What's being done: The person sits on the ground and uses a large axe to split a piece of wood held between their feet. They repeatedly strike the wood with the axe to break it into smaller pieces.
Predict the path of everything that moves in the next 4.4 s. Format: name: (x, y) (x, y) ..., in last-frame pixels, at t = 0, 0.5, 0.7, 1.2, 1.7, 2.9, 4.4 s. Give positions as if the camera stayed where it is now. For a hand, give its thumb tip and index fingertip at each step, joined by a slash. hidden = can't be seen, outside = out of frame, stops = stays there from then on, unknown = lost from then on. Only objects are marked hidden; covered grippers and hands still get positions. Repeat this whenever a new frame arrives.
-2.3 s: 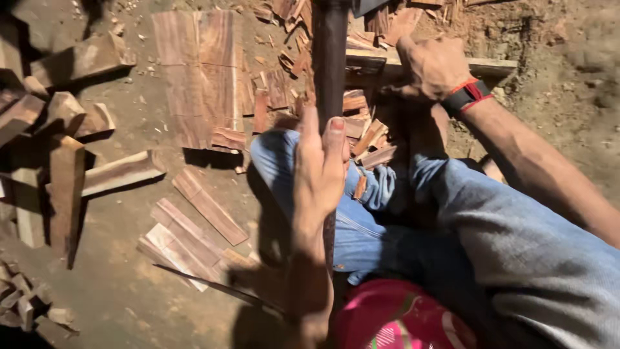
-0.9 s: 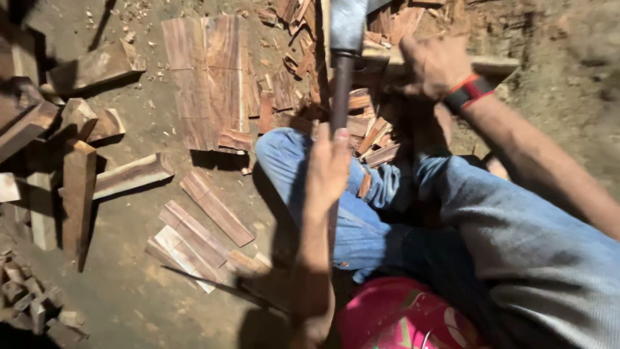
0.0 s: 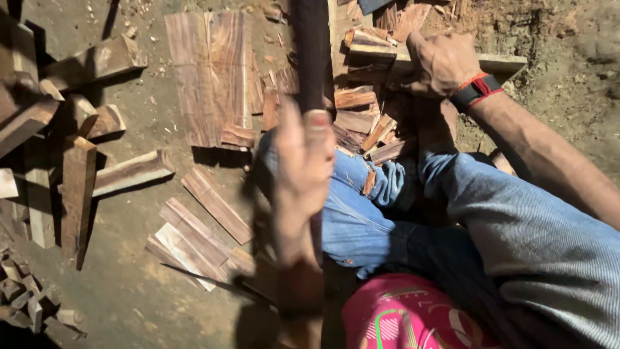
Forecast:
axe with dark handle and steel head: (313, 82) (332, 110) (332, 103) (354, 97) (352, 100) (304, 91) (332, 125)
left hand: (320, 119)/(326, 112) (338, 128)/(342, 129) (336, 126)/(343, 127) (361, 118)/(365, 123) (357, 121)/(361, 126) (312, 134)/(325, 123) (338, 143)/(340, 147)
right hand: (411, 87)/(423, 47) (415, 84)/(419, 42) (420, 83)/(424, 44) (414, 85)/(417, 43) (411, 85)/(416, 43) (409, 88)/(416, 47) outside

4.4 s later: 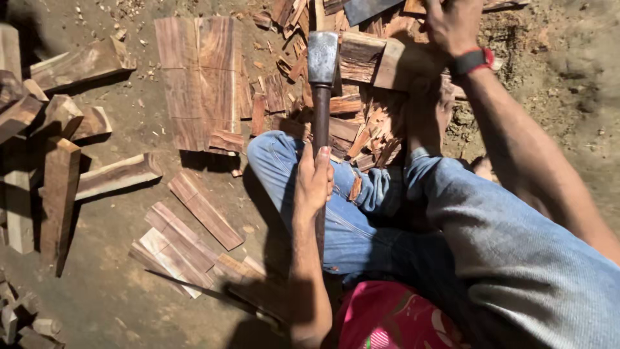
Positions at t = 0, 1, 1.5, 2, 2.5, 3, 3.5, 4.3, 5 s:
axe with dark handle and steel head: (321, 131) (347, 115) (350, 116) (341, 114) (344, 119) (348, 124) (351, 128) (320, 126) (322, 103)
left hand: (326, 149)/(329, 153) (354, 131)/(360, 136) (356, 128)/(359, 133) (350, 130)/(355, 134) (349, 126)/(353, 131) (353, 129)/(355, 125) (352, 133)/(346, 120) (326, 141)/(330, 147) (333, 143)/(334, 143)
right hand: (414, 1)/(418, 3) (395, 93)/(400, 58) (393, 91)/(399, 59) (392, 92)/(398, 59) (391, 91)/(397, 57) (392, 90)/(399, 59) (392, 94)/(396, 60) (390, 91)/(398, 55) (395, 95)/(402, 62)

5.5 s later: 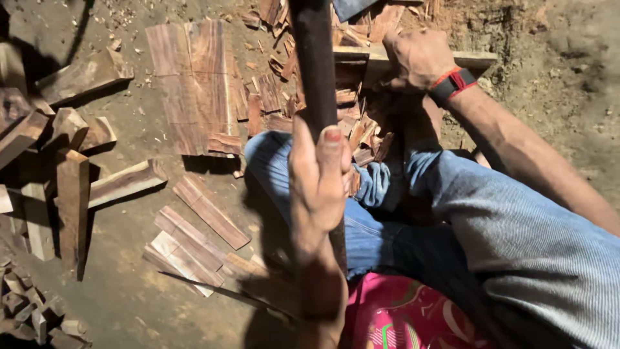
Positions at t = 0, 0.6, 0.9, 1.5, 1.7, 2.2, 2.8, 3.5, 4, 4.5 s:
axe with dark handle and steel head: (321, 99) (316, 96) (328, 92) (311, 92) (341, 106) (309, 119) (317, 121) (327, 98) (318, 107) (322, 107)
left hand: (333, 138)/(339, 133) (329, 130)/(337, 127) (334, 122)/(342, 123) (320, 134)/(329, 122) (347, 129)/(339, 114) (319, 142)/(324, 146) (323, 137)/(328, 141) (333, 137)/(331, 132) (327, 143)/(330, 140) (335, 139)/(330, 131)
right hand: (393, 84)/(400, 48) (393, 84)/(401, 49) (392, 81)/(397, 44) (393, 70)/(397, 37) (395, 80)/(401, 45) (397, 71)/(395, 33) (396, 79)/(405, 43) (388, 87)/(392, 46) stops

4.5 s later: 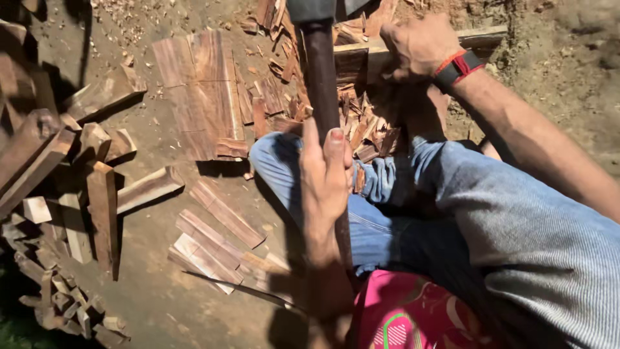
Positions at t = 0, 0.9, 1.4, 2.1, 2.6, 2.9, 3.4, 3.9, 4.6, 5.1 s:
axe with dark handle and steel head: (325, 105) (328, 115) (344, 116) (321, 124) (326, 122) (326, 120) (324, 122) (322, 121) (304, 109) (295, 109)
notched wooden plank: (413, 54) (413, 54) (413, 53) (414, 48) (418, 38) (425, 36) (431, 47) (424, 51) stops
left hand: (338, 137)/(334, 128) (337, 134)/(340, 135) (351, 138)/(341, 113) (331, 141)/(337, 141) (333, 139)/(338, 135) (332, 136)/(338, 137) (333, 137)/(340, 131) (330, 135)/(334, 143) (318, 143)/(325, 132) (308, 145)/(316, 135)
right hand: (399, 74)/(401, 39) (393, 69)/(395, 35) (393, 70)/(399, 39) (401, 54)/(396, 25) (397, 65)/(390, 16) (418, 37)/(391, 9) (423, 37)/(393, 23) (406, 68)/(407, 32) (403, 75)/(400, 36) (404, 70)/(403, 35)

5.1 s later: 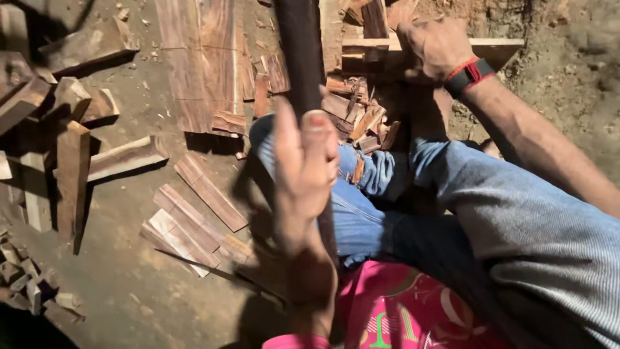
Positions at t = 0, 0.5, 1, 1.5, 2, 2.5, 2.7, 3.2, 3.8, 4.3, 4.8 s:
axe with dark handle and steel head: (306, 85) (315, 81) (330, 81) (338, 91) (342, 114) (326, 112) (326, 108) (342, 95) stops
left hand: (316, 124)/(323, 117) (323, 120)/(328, 118) (341, 108)/(345, 108) (345, 106)/(347, 95) (342, 119)/(345, 122) (333, 130)/(336, 132) (335, 123)/(338, 130) (347, 108)/(352, 113) (349, 105)/(355, 106) (353, 104)/(354, 101) (356, 98)/(352, 93)
right hand: (407, 70)/(411, 35) (408, 67)/(412, 37) (407, 69)/(411, 29) (408, 72)/(412, 30) (404, 63)/(410, 27) (416, 58)/(422, 23) (409, 66)/(414, 31) (410, 70)/(417, 32) (409, 71)/(416, 31) (408, 70)/(418, 33) (411, 73)/(419, 33)

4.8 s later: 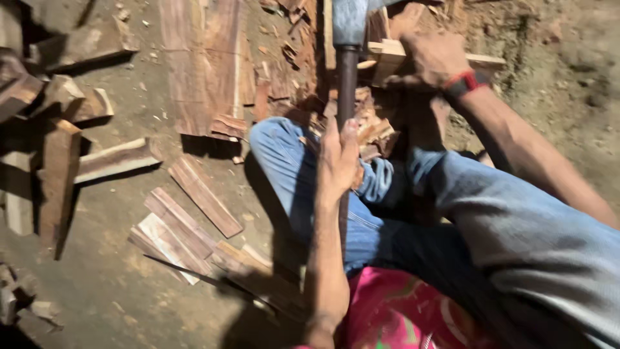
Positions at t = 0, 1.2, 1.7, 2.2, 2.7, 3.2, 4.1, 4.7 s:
axe with dark handle and steel head: (346, 103) (346, 98) (352, 123) (327, 123) (323, 112) (343, 98) (352, 105) (343, 99)
notched wooden plank: (418, 64) (418, 64) (417, 63) (429, 58) (427, 69) stops
left hand: (357, 107)/(352, 102) (356, 110)/(350, 107) (351, 127)/(347, 120) (333, 142)/(334, 147) (335, 136)/(334, 140) (348, 123)/(341, 110) (361, 117)/(356, 112) (354, 123)/(354, 121)
right hand: (407, 86)/(415, 48) (405, 81)/(411, 43) (397, 71)/(409, 41) (414, 73)/(430, 41) (409, 90)/(417, 48) (405, 85)/(412, 44) (409, 88)/(414, 45) (405, 87)/(414, 50)

